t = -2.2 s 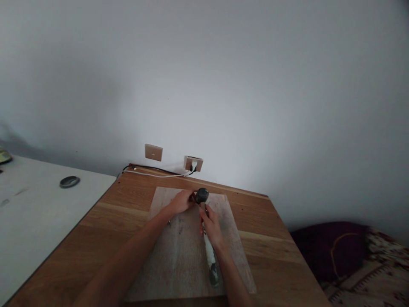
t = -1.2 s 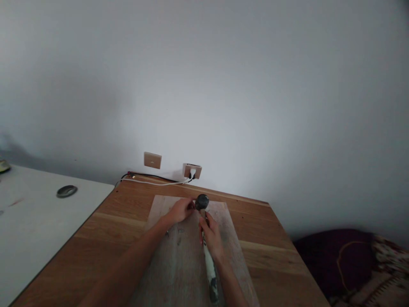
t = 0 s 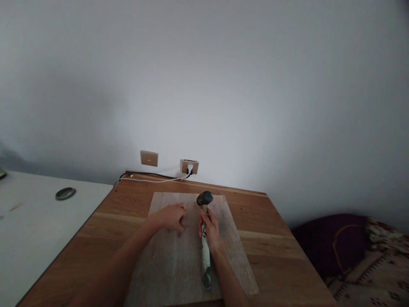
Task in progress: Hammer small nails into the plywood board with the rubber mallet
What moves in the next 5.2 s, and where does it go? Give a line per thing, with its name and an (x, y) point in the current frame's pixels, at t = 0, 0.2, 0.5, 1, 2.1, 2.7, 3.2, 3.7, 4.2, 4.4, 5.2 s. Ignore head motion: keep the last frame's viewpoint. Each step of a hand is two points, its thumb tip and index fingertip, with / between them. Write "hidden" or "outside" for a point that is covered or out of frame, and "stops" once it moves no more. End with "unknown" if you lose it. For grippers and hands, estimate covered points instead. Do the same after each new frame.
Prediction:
rubber mallet with black head and white handle: (205, 237) (205, 235) (205, 235) (205, 234) (198, 229) (198, 232) (197, 234) stops
left hand: (180, 230)/(180, 224) (181, 231)/(185, 225) (190, 235)/(195, 234) (180, 206)/(183, 205) (186, 203)/(189, 204) (186, 205)/(191, 198) (185, 204)/(190, 199) unknown
right hand: (201, 211)/(200, 217) (201, 210)/(201, 217) (201, 210)/(201, 218) (201, 208)/(201, 216) (198, 204)/(195, 208) (196, 207)/(193, 211) (193, 209)/(192, 215) stops

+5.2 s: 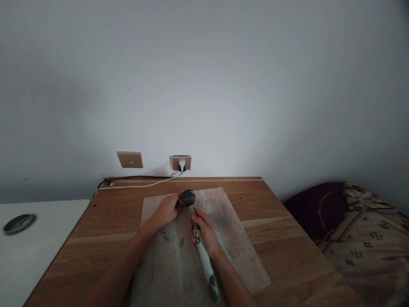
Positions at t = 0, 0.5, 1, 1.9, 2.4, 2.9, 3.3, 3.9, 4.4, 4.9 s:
small metal nail: (181, 242) (181, 242) (181, 242) (181, 242) hidden hidden hidden hidden hidden (178, 201)
left hand: (181, 207)/(188, 197) (181, 206)/(187, 196) (181, 207)/(188, 196) (180, 232)/(179, 219) (179, 244)/(185, 230) (184, 232)/(188, 236) (175, 212)/(177, 215) (166, 218)/(174, 214) (168, 213)/(172, 212) (172, 207)/(176, 208)
right hand: (191, 216)/(191, 220) (192, 215)/(191, 219) (192, 215)/(190, 220) (196, 212)/(194, 215) (201, 209)/(198, 212) stops

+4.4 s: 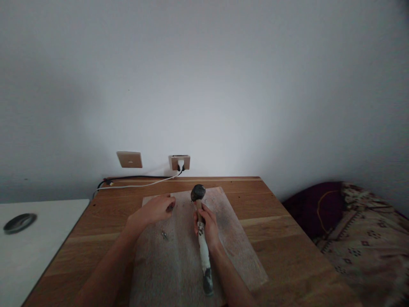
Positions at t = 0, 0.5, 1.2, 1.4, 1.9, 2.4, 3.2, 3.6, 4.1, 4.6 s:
rubber mallet with black head and white handle: (202, 235) (202, 235) (202, 235) (202, 236) (195, 239) (193, 241) stops
left hand: (168, 211)/(171, 211) (171, 206)/(175, 207) (176, 203)/(179, 205) (176, 205)/(180, 206) (177, 205)/(180, 205) (174, 206)/(181, 193) stops
right hand: (197, 208)/(196, 212) (197, 208)/(195, 212) (198, 208)/(196, 212) (197, 209)/(195, 211) (188, 214)/(187, 218) (184, 217)/(183, 219) (183, 217)/(183, 220) (183, 218)/(182, 221) stops

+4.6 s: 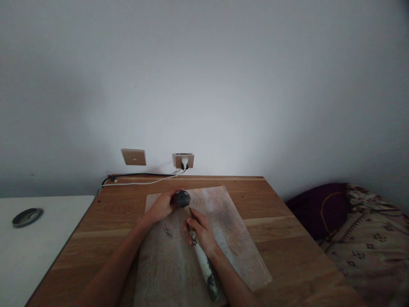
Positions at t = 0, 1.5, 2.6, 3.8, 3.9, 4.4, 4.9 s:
small metal nail: (168, 232) hidden hidden hidden hidden hidden (178, 203)
left hand: (178, 204)/(185, 193) (167, 233)/(168, 217) (173, 233)/(176, 233) unknown
right hand: (186, 219)/(184, 219) (192, 215)/(190, 215) stops

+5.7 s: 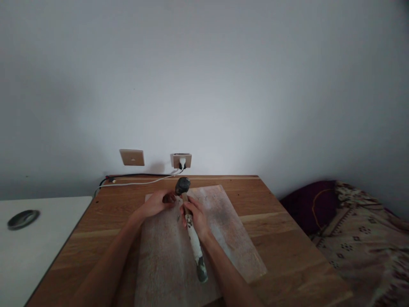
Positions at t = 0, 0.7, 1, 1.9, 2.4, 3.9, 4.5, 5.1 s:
rubber mallet with black head and white handle: (191, 227) (187, 235) (187, 235) (186, 235) (186, 235) (195, 228) stops
left hand: (173, 204)/(177, 198) (173, 203)/(177, 192) (173, 203)/(177, 192) (173, 203)/(177, 193) (173, 203)/(177, 194) (173, 218)/(179, 218) (175, 216)/(179, 219) unknown
right hand: (184, 203)/(181, 204) (178, 212)/(177, 213) (178, 212)/(176, 211) (178, 214)/(176, 212) (178, 215)/(175, 212) (193, 205)/(191, 200) (192, 205)/(190, 204) (192, 205)/(191, 206)

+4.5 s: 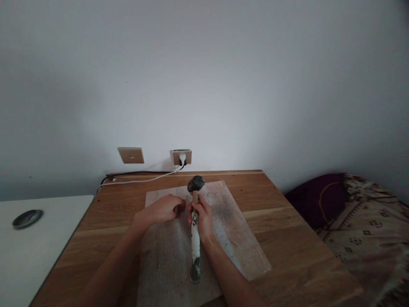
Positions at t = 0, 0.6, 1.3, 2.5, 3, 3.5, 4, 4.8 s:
rubber mallet with black head and white handle: (195, 226) (196, 226) (191, 231) (183, 236) (182, 237) (182, 237) (182, 238) (186, 240)
right hand: (192, 203)/(190, 201) (192, 202)/(191, 203) (184, 207)/(183, 202) (172, 217)/(168, 216) (172, 217)/(168, 214) (172, 217)/(167, 217) (173, 218)/(167, 216) (176, 210)/(175, 208)

